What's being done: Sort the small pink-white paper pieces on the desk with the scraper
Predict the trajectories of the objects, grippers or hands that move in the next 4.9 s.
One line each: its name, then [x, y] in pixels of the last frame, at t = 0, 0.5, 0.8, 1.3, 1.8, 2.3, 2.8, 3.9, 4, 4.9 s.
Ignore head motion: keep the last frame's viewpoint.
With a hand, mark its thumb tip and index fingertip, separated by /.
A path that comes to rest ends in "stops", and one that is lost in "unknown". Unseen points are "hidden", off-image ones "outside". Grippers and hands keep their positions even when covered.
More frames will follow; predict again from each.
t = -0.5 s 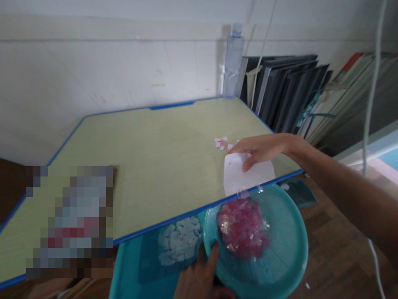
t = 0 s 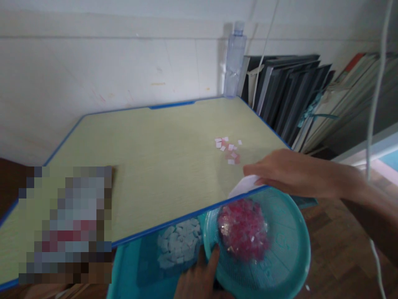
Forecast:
white plastic scraper: [245, 185] [252, 155] [254, 156] [259, 150] [262, 155] [252, 153] [249, 171] [251, 137] [253, 143] [243, 165]
clump of pink paper pieces: [236, 159] [239, 169] [241, 176] [241, 176] [241, 176] [241, 176] [244, 193] hidden hidden hidden
right hand: [259, 182]/[252, 185] [261, 147]/[257, 152] [263, 149]/[259, 154] [269, 147]/[266, 153] [271, 149]/[266, 154] [255, 151]/[251, 153] [249, 165]/[242, 168] [261, 136]/[256, 138] [264, 142]/[262, 147] [258, 163]/[248, 169]

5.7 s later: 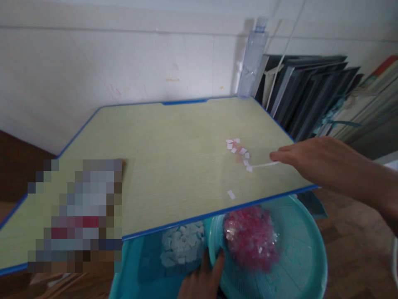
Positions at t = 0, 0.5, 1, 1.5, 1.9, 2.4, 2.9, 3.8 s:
white plastic scraper: [267, 164] [272, 166] [270, 168] [249, 168] [267, 163] [271, 180] [283, 203] [268, 171]
small white paper square: [249, 169] [256, 168] [252, 170] [212, 185] stops
small white paper square: [246, 163] [246, 163] [246, 163] [246, 163] [246, 163] [246, 163] [246, 163] [244, 178]
left hand: [210, 297]/[222, 252] outside/[221, 251] outside/[221, 251] outside/[221, 251] outside/[221, 251] outside/[221, 252] outside/[221, 252] outside/[222, 252]
right hand: [294, 166]/[271, 166] [302, 165]/[277, 162] [294, 166]/[278, 171] [264, 162]/[254, 167] [266, 160]/[258, 162] [270, 176]/[259, 178] [295, 198]/[306, 212] [278, 173]/[276, 176]

